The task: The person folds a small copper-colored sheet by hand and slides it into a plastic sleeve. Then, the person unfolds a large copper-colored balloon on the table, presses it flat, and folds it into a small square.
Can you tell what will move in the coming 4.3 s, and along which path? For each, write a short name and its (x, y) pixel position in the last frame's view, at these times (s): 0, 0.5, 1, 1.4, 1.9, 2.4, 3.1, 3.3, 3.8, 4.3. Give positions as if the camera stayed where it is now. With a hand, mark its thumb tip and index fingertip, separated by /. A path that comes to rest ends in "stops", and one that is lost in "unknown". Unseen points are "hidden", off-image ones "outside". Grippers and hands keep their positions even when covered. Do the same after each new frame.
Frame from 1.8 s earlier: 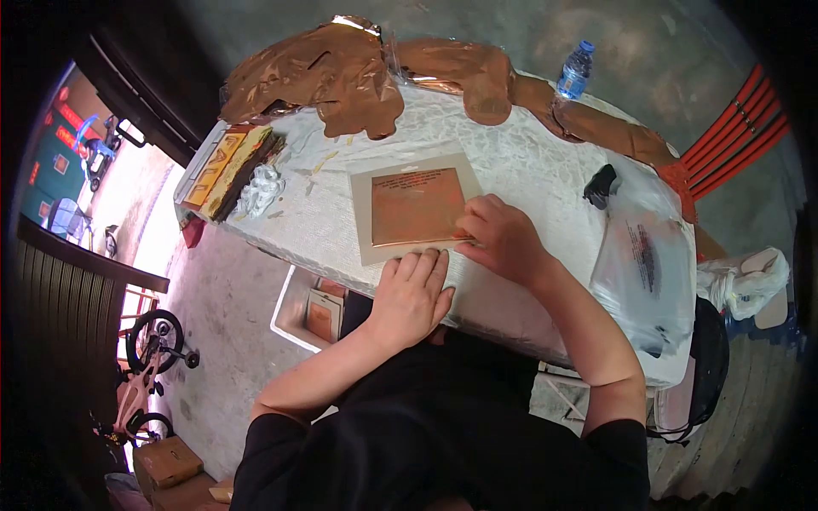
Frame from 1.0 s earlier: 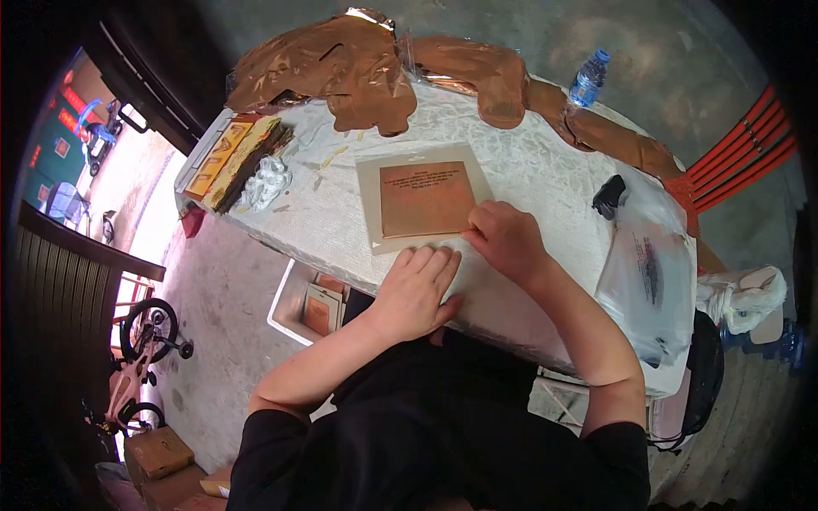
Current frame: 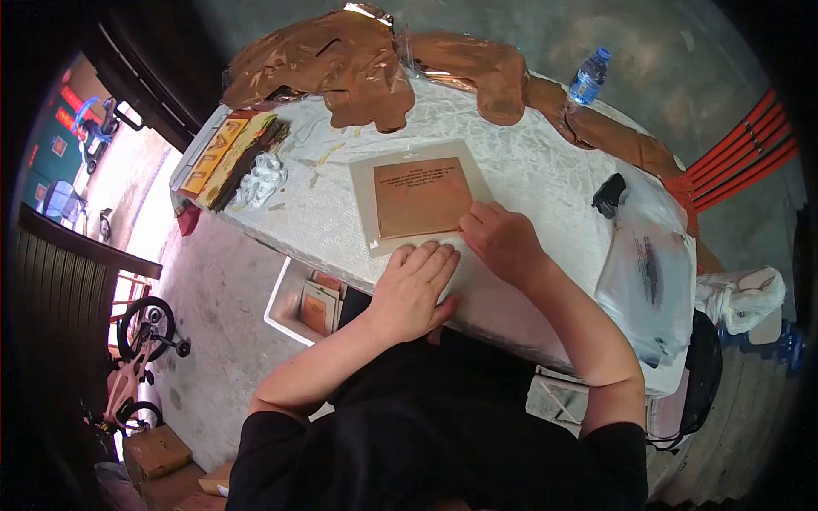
clear plastic sleeve with folded copper foil: (422, 197) (420, 201) (441, 210) (473, 225) stops
left hand: (451, 299)/(458, 254) (366, 158)/(369, 152) (410, 146)/(405, 158) (456, 159)/(447, 171) (459, 159)/(438, 169) (454, 155)/(446, 159) (455, 159)/(449, 161) (453, 158)/(446, 163) (451, 154)/(446, 155) (441, 144)/(439, 143)
right hand: (469, 238)/(473, 232) (473, 235)/(480, 239) (492, 241)/(500, 237) (522, 165)/(517, 178) (530, 163)/(532, 180) (528, 166)/(532, 185) (529, 168)/(530, 184) (529, 167)/(532, 184) (531, 170)/(537, 176) (530, 175)/(538, 172)

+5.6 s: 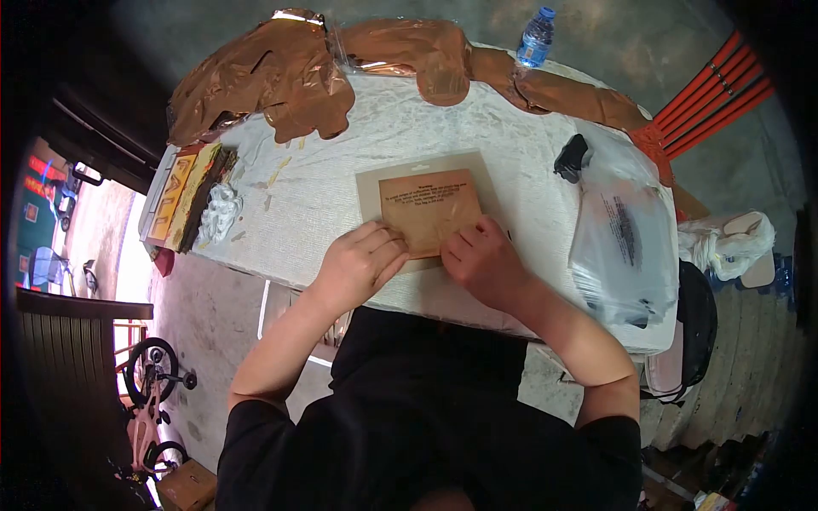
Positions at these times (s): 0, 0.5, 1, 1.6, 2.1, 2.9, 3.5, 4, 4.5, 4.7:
left hand: (402, 257)/(402, 248) (411, 297)/(420, 275) (432, 316)/(443, 286) (422, 301)/(435, 281) (464, 238)/(476, 222) (458, 247)/(464, 227) (456, 236)/(451, 229) stops
right hand: (457, 264)/(456, 257) (471, 265)/(461, 253) (458, 267)/(461, 260) (481, 286)/(470, 265) (573, 255)/(575, 245) (618, 161)/(619, 160) (611, 207)/(618, 204) (511, 256)/(517, 254) (503, 248)/(520, 238) (506, 270)/(523, 268)

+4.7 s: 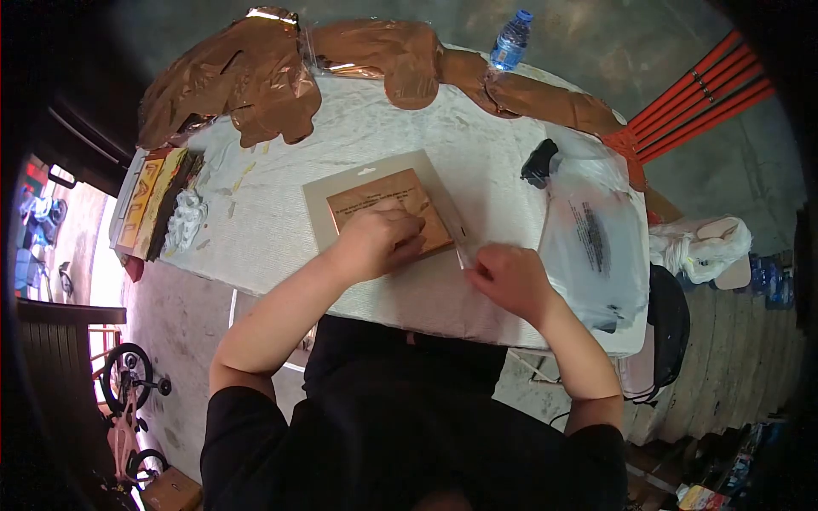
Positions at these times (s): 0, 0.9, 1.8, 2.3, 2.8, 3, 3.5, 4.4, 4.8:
clear plastic sleeve with folded copper foil: (389, 216) (389, 219) (391, 223) (393, 225) (396, 227) (395, 229) (380, 244) stops
left hand: (416, 244)/(417, 236) (415, 257)/(418, 241) (355, 263)/(373, 232) (358, 274)/(373, 235) (359, 276)/(372, 237) (346, 309)/(354, 267) (343, 319)/(349, 301) (343, 297)/(339, 294) (336, 291)/(325, 277)
right hand: (468, 278)/(486, 275) (458, 260)/(468, 258) (400, 290)/(401, 280) (407, 302)/(405, 292) (634, 262)/(633, 254) (528, 312)/(533, 308) (495, 292)/(486, 275) (449, 259)/(458, 259) (448, 253)/(454, 250)

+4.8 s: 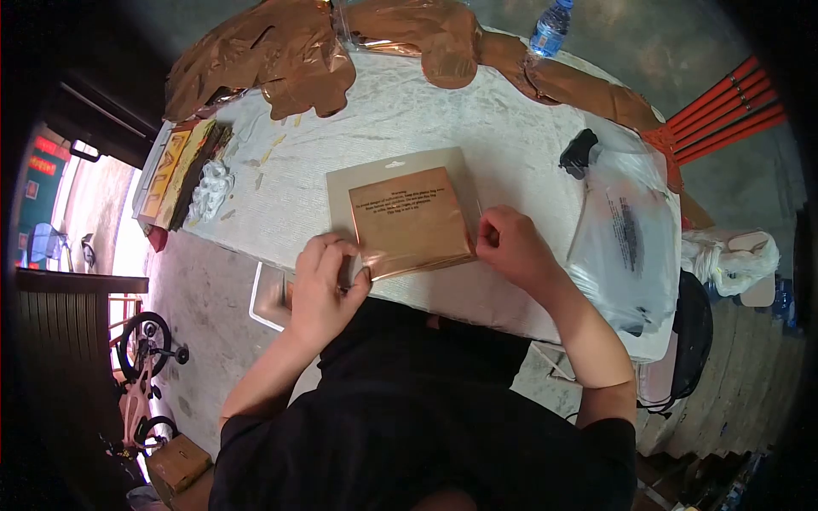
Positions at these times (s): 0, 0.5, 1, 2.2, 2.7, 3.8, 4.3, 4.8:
clear plastic sleeve with folded copper foil: (410, 222) (402, 234) (417, 186) (292, 309) hidden hidden hidden hidden
copper foil letter A balloon: (268, 56) (268, 56) (268, 56) (268, 56) (268, 56) (251, 56) (243, 60) (222, 70)
left hand: (363, 268)/(351, 253) (351, 291)/(328, 252) (351, 238)/(317, 192) (267, 318)/(282, 297) (291, 264)/(298, 264) (313, 100)/(308, 97) (271, 78)/(265, 75) (331, 101)/(322, 90)
right hand: (480, 237)/(487, 234) (486, 225)/(486, 215) (485, 226)/(486, 202) (481, 216)/(480, 215) (476, 221)/(475, 219) (400, 207)/(394, 180) (371, 150)/(369, 129) (339, 34)/(335, 42)

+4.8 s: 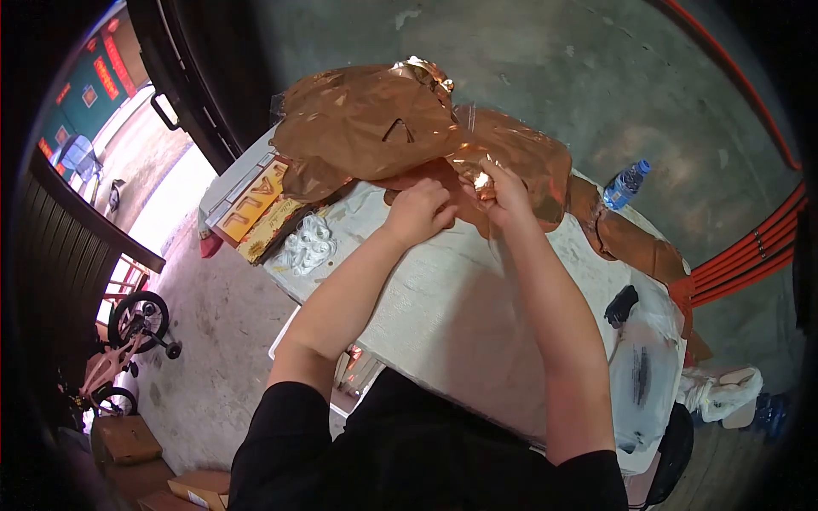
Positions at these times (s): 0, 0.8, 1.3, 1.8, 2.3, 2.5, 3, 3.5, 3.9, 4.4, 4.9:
copper foil letter A balloon: (390, 133) (509, 243) (535, 262) (530, 266) (522, 253) (519, 250) (518, 248) (520, 254) (524, 258) (526, 263) (526, 265)
copper foil letter A balloon: (351, 125) (369, 120) (375, 125) stops
copper foil letter L balloon: (524, 149) (524, 149) (524, 149) (524, 149) (519, 145) (517, 146) (525, 158) (629, 142) (624, 135) (544, 300) (676, 187)
left hand: (451, 213)/(446, 199) (361, 143)/(366, 112) (479, 304)/(497, 273) (494, 255)/(499, 240) stops
right hand: (481, 156)/(473, 160) (576, 359)/(576, 372) (528, 332)/(538, 297) (546, 256)/(549, 243) (512, 175)/(518, 169) (514, 171)/(520, 170) (534, 146)/(535, 159) (661, 90)/(655, 84) (642, 168)/(628, 148) (551, 322)/(538, 306) (732, 194)/(717, 180)

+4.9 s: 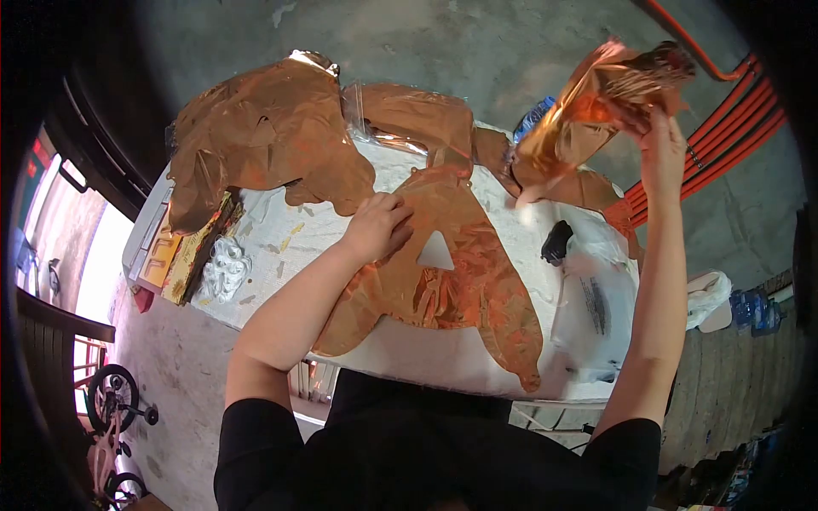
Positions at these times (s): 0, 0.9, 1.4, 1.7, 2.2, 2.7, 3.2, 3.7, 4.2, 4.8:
copper foil letter A balloon: (437, 227) (396, 261) (375, 278) stops
copper foil letter L balloon: (585, 112) (437, 263) (435, 269) (424, 272) stops
long copper foil letter balloon: (571, 188) (571, 188) (571, 188) (571, 188) (571, 188) (571, 188) (571, 188) (556, 180) stops
left hand: (408, 230)/(408, 214) (407, 232)/(410, 215) (404, 231)/(409, 211) (378, 227)/(379, 212) (354, 302)/(358, 265) (359, 277)/(367, 250) (404, 228)/(411, 217) stops
right hand: (650, 107)/(630, 96) (471, 357)/(438, 337) (414, 279)/(417, 237) unknown

